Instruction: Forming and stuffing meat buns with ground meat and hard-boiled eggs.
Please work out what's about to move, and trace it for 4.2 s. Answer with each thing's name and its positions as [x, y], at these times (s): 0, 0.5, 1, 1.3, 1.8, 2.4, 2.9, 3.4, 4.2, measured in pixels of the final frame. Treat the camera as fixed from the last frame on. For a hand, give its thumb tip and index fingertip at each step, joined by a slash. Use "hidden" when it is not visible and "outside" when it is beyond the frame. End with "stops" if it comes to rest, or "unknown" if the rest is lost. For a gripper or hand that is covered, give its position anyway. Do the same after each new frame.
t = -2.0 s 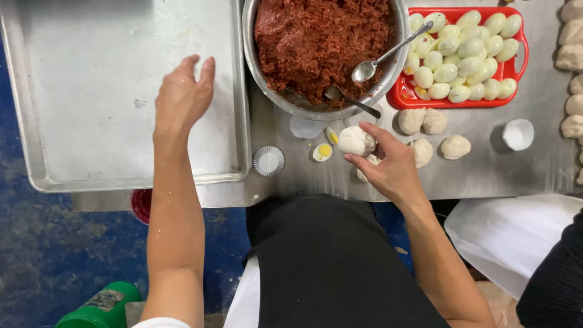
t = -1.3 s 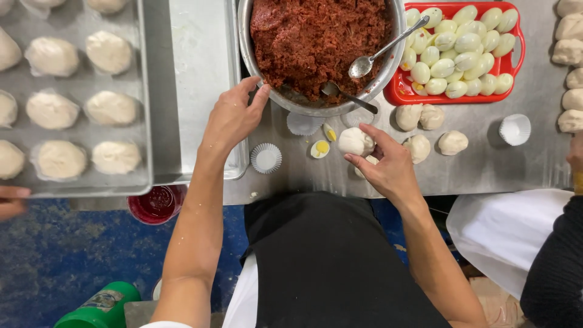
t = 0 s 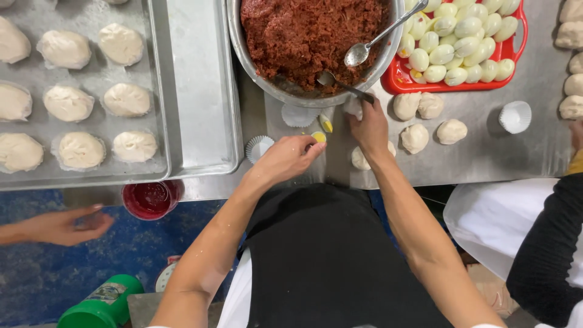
pleated white bun: [355, 107] [371, 105] stops
white dough piece: [431, 106] [434, 105] [456, 113] [371, 147] [326, 136] [306, 161] [293, 139] [276, 108] [309, 66]
metal spoon: [344, 87] [344, 87] [344, 87] [344, 87] [344, 87] [344, 87] [335, 78] [338, 77] [345, 75]
left hand: [323, 144]/[318, 146] [316, 138]/[310, 142] [324, 142]/[322, 139] [327, 98]/[353, 92] [278, 73]/[331, 39] [297, 117]/[319, 106] [297, 128]/[308, 131] [270, 100]/[280, 99] [304, 60]/[311, 51]
right hand: [349, 116]/[360, 96] [427, 107]/[439, 99] [464, 114]/[470, 108] [377, 137]/[367, 132] [359, 82]/[387, 43] [329, 168]/[336, 155] [343, 89]/[355, 85] [333, 100]/[334, 101] [359, 111]/[360, 86]

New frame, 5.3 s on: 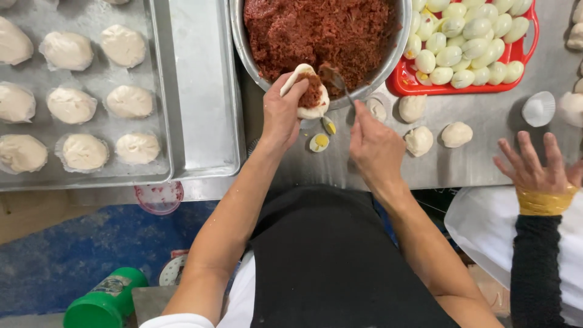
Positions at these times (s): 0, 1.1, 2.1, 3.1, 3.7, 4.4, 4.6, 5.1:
white dough piece: [306, 92] [304, 90] [305, 91] [305, 98] [289, 118] [304, 160] [280, 135] [304, 159]
metal spoon: [343, 88] [339, 89] [352, 89] [359, 88] [379, 73] [379, 73] [379, 73] hidden
boiled egg half: [319, 142] [319, 142] [319, 142] [319, 142] [319, 142] [324, 158] [319, 140] [328, 151]
white paper liner: hidden hidden hidden hidden hidden [317, 144] [302, 137] [302, 137]
left hand: [305, 81]/[308, 72] [302, 80]/[303, 70] [308, 85]/[305, 73] [303, 87]/[309, 79] [290, 115]/[292, 101] [310, 158]/[310, 148] [287, 133]/[283, 122] [309, 159]/[312, 145]
right hand: [356, 121]/[356, 101] [356, 120]/[354, 100] [366, 119]/[364, 100] [373, 111]/[372, 97] [351, 137]/[347, 131] [325, 152]/[326, 149] [321, 141]/[322, 136] [329, 153]/[328, 145]

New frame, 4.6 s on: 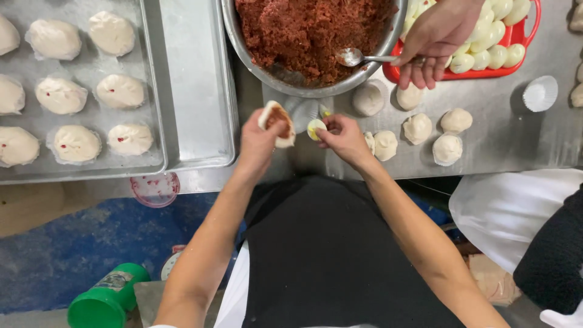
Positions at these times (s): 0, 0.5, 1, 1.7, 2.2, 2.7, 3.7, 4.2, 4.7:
white dough piece: [277, 125] [301, 148] [317, 148] [328, 149] [325, 112] [334, 114] [348, 130] [337, 119] [336, 117]
boiled egg half: [316, 129] [325, 142] [342, 141] [331, 151] [326, 115] [338, 121] [340, 124] [341, 126] hidden
left hand: [283, 122]/[280, 112] [306, 148]/[309, 134] [317, 138]/[326, 132] [330, 149]/[340, 133] [327, 119]/[321, 91] [343, 130]/[335, 97] [348, 133]/[360, 112] [331, 119]/[333, 92] [337, 122]/[333, 84]
right hand: [318, 130]/[320, 126] [326, 143]/[326, 135] [347, 143]/[344, 131] [348, 152]/[346, 136] [347, 141]/[348, 130] [357, 130]/[363, 120] [359, 138]/[366, 123] [355, 134]/[358, 125] [347, 131]/[352, 119]

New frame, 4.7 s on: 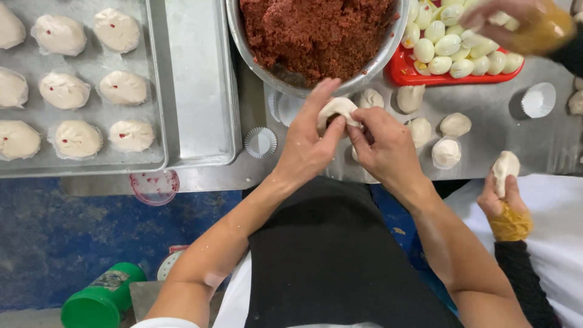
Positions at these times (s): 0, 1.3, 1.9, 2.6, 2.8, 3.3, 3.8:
white dough piece: [338, 114] [335, 138] [328, 125] [331, 128] [327, 126] [327, 132] [320, 130]
left hand: [339, 119]/[336, 81] [317, 113]/[346, 128] [292, 91]/[329, 100] [309, 98]/[340, 115] [309, 97]/[337, 116] [317, 115]/[332, 114] [290, 100]/[328, 115]
right hand: [348, 129]/[354, 117] [347, 148]/[353, 137] [346, 131]/[351, 124] [346, 134]/[349, 123] [341, 135]/[346, 118] [337, 141]/[340, 132] [342, 138]/[344, 119]

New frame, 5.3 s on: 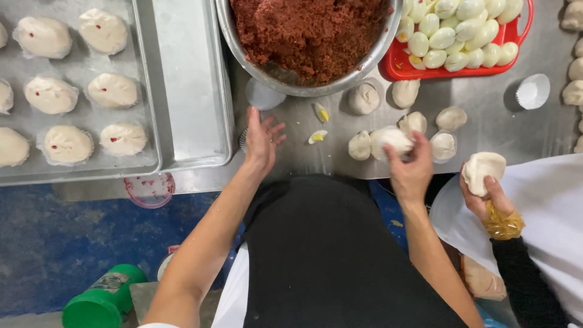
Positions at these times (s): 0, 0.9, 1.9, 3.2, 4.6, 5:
white dough piece: [392, 143] [416, 153] stops
white dough piece: [414, 124] [318, 156] [289, 140] [280, 116] [287, 111] [302, 46]
metal spoon: hidden outside hidden hidden [333, 77] [346, 59]
white paper liner: [392, 151] [416, 161] stops
left hand: [251, 110]/[253, 107] [290, 103]/[327, 102] [216, 57]/[258, 43] [277, 107]/[291, 113] [280, 102]/[292, 96] [286, 39]/[303, 33]
right hand: [385, 147]/[410, 131] [329, 146]/[325, 134] [319, 147]/[325, 137] unknown

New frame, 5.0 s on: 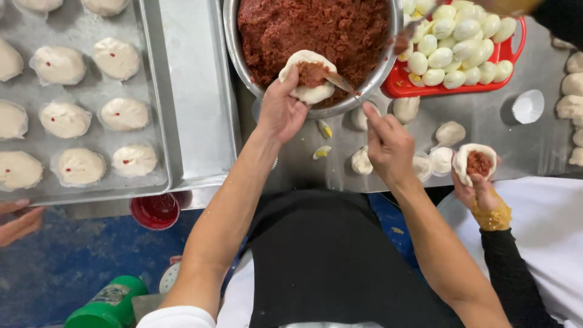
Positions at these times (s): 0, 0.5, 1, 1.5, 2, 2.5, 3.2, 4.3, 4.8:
white dough piece: [309, 77] [278, 108] [292, 154] [297, 152] [285, 163] [288, 164] [307, 154] [317, 142] [333, 166]
small boiled egg piece: [322, 152] [322, 152] [322, 152] [322, 152] [322, 152] [316, 155] [311, 143] [324, 140] [337, 160]
left hand: [293, 69]/[309, 62] [272, 102]/[275, 90] [297, 149]/[298, 142] [293, 142]/[300, 139] [280, 152]/[289, 152] [287, 154]/[293, 153] [311, 151]/[312, 138] [318, 144]/[313, 124] [333, 168]/[334, 142]
right hand: [366, 124]/[362, 106] [363, 105]/[369, 84] [320, 131]/[323, 119] [330, 132]/[330, 127] [332, 145]/[331, 133] [314, 162]/[314, 154] [320, 167]/[317, 151] [341, 154]/[350, 146] [353, 175]/[356, 145]

